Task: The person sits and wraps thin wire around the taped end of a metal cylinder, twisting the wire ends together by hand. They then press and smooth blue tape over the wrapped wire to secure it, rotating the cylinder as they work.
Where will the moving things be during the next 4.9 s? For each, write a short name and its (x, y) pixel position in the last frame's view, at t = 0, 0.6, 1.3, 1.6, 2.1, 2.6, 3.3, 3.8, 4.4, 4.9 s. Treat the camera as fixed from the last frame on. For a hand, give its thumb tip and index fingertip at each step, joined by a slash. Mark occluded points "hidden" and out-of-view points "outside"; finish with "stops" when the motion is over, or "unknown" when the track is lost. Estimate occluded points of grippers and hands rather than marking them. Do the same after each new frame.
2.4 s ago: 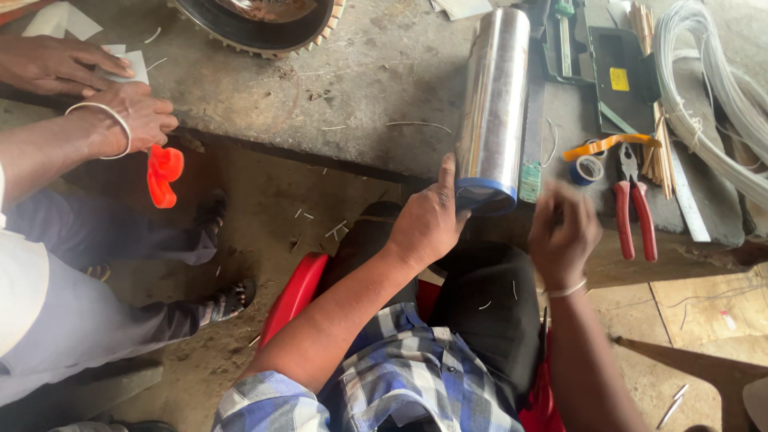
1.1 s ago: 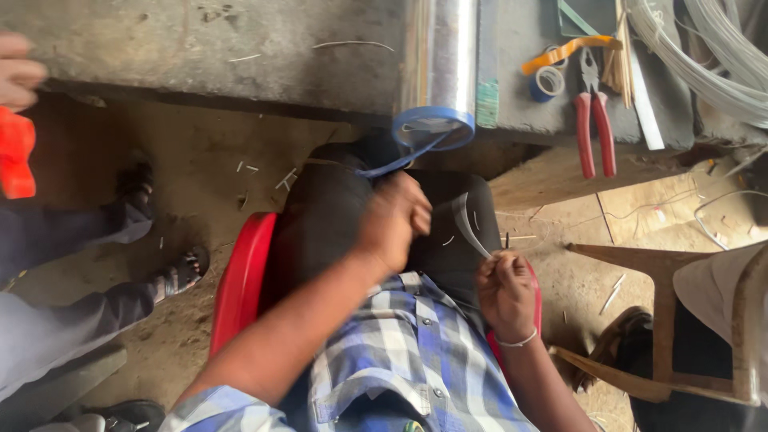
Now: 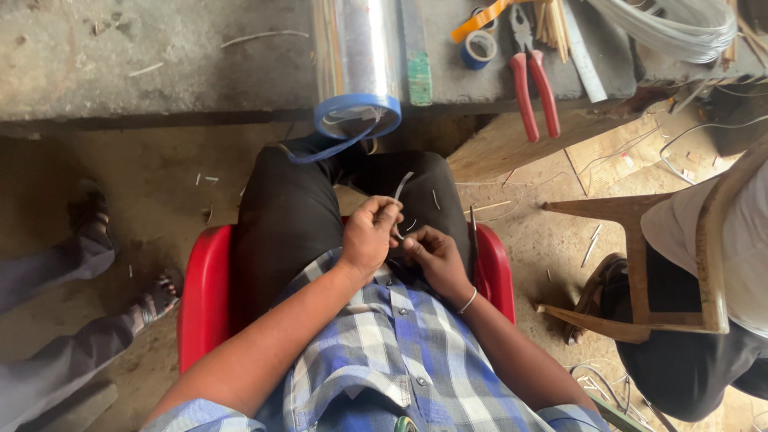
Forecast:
short piece of thin white wire: (400, 194) (358, 204) hidden hidden hidden hidden (400, 219) (372, 216) (358, 217) (371, 210)
left hand: (395, 205)/(402, 205) (358, 216)/(364, 207) (352, 234)/(351, 231) (351, 235)/(350, 234) (355, 230)/(353, 226) (357, 230)/(356, 223) (378, 223)/(384, 217) (360, 229)/(360, 221) (342, 225)/(346, 203) (365, 209)/(373, 198)
right hand: (406, 241)/(407, 245) (406, 259)/(409, 256) (418, 251)/(418, 238) (424, 249)/(424, 234) (427, 248)/(427, 233) (428, 246)/(427, 231) (420, 229)/(423, 207) (383, 214)/(377, 209) (369, 224)/(362, 224) (380, 225)/(371, 225)

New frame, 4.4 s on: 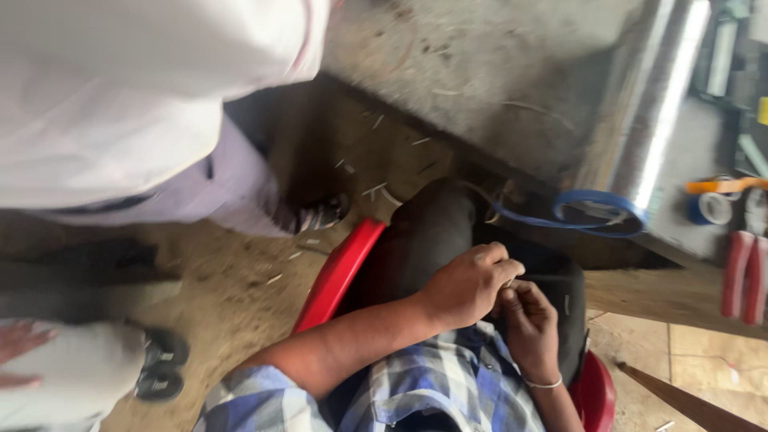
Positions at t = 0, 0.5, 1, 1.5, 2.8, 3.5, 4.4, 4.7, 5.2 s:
short piece of thin white wire: (509, 283) (521, 284) (539, 285) (554, 281) (579, 287) (614, 253) (587, 228) hidden hidden
left hand: (504, 284)/(518, 269) (527, 283)/(536, 277) (547, 270)/(552, 271) (560, 261)/(565, 269) (566, 263)/(571, 269) (543, 234)/(545, 219) (565, 221)/(569, 176) (572, 220)/(582, 159) (578, 218)/(575, 141)
right hand: (505, 293)/(498, 289) (514, 300)/(505, 295) (537, 301)/(532, 292) (555, 299)/(558, 292) (592, 307)/(599, 301) (625, 273)/(629, 277) (586, 241)/(584, 233) (582, 243)/(579, 231) (590, 230)/(592, 231)

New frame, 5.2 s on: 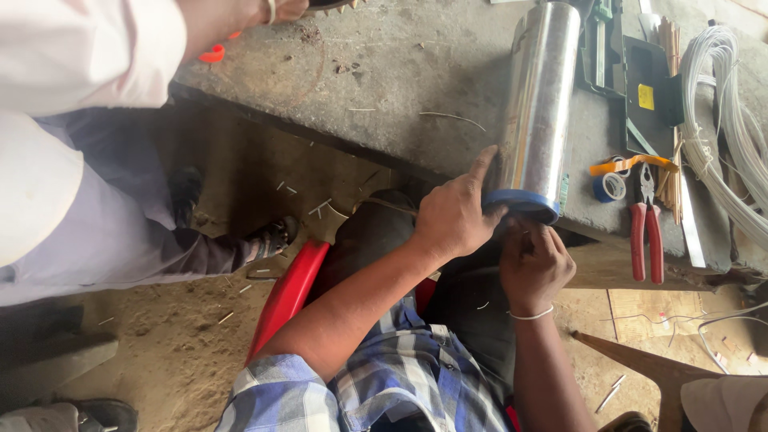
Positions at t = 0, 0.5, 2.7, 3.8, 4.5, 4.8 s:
shiny metal cylinder with blue taped end: (536, 110) (537, 109) (523, 127) (537, 127) (541, 124) (547, 123)
left hand: (503, 213)/(489, 142) (505, 212)/(490, 142) (499, 210)/(475, 142) (491, 205)/(499, 149) (497, 196)/(526, 142) (497, 194)/(544, 144)
right hand: (516, 222)/(517, 223) (513, 221)/(518, 216) outside (542, 185)/(540, 167) (542, 193)/(548, 170) (555, 211)/(564, 173)

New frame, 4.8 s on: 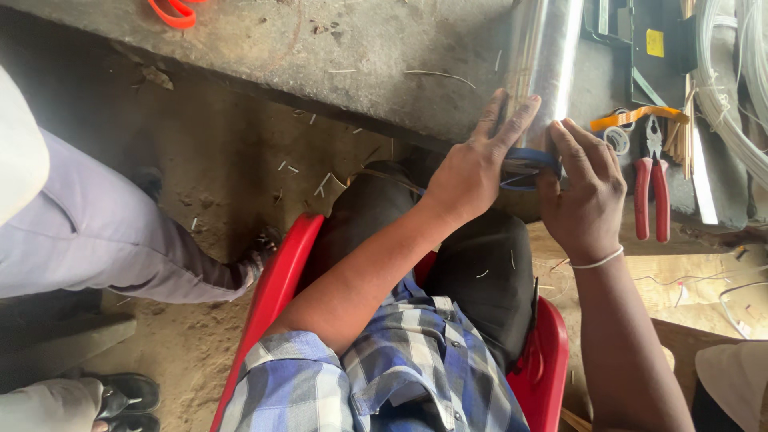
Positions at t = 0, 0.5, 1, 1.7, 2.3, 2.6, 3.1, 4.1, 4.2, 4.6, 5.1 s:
left hand: (488, 154)/(533, 95) (483, 201)/(472, 166) (484, 183)/(498, 168) (485, 175)/(484, 176) (493, 174)/(489, 180) (486, 176)/(485, 180) (489, 176)/(506, 158) (488, 168)/(508, 139) (484, 167)/(513, 122) (489, 163)/(525, 116) (488, 146)/(536, 110)
right hand: (547, 168)/(555, 125) (548, 160)/(547, 127) (539, 157)/(533, 118) (527, 170)/(541, 121) (544, 156)/(550, 117) (531, 159)/(535, 118) (533, 134)/(537, 130) (523, 175)/(563, 118) (528, 164)/(564, 122) (541, 162)/(564, 122) (543, 163)/(566, 127)

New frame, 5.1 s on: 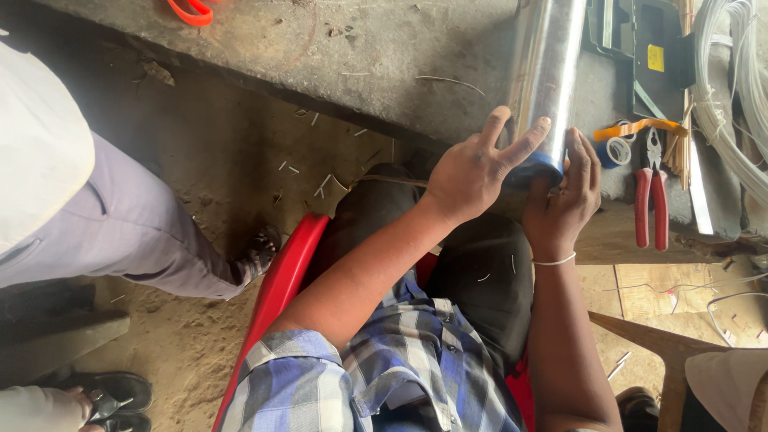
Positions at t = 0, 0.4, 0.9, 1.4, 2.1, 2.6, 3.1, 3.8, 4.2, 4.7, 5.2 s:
shiny metal cylinder with blue taped end: (546, 82) (546, 73) (545, 65) (546, 62) (550, 75) (548, 83) (546, 85) (541, 92) (549, 77) (552, 76) (561, 73)
left hand: (496, 152)/(545, 118) (496, 151)/(550, 116) (494, 157)/(549, 113) (488, 154)/(546, 114) (503, 158)/(548, 123) (497, 170)/(535, 102) (503, 169)/(510, 122) (519, 220)/(483, 162) (496, 193)/(518, 160) (481, 191)/(507, 163) (452, 223)/(466, 212)
right hand: (549, 170)/(573, 136) (551, 155)/(571, 133) (547, 164)/(569, 131) (555, 159)/(569, 145) (546, 156)/(568, 137) (552, 157)/(567, 133) (549, 151)/(564, 132) (539, 147)/(554, 127) (542, 146)/(556, 128) (512, 247)/(541, 225) unknown

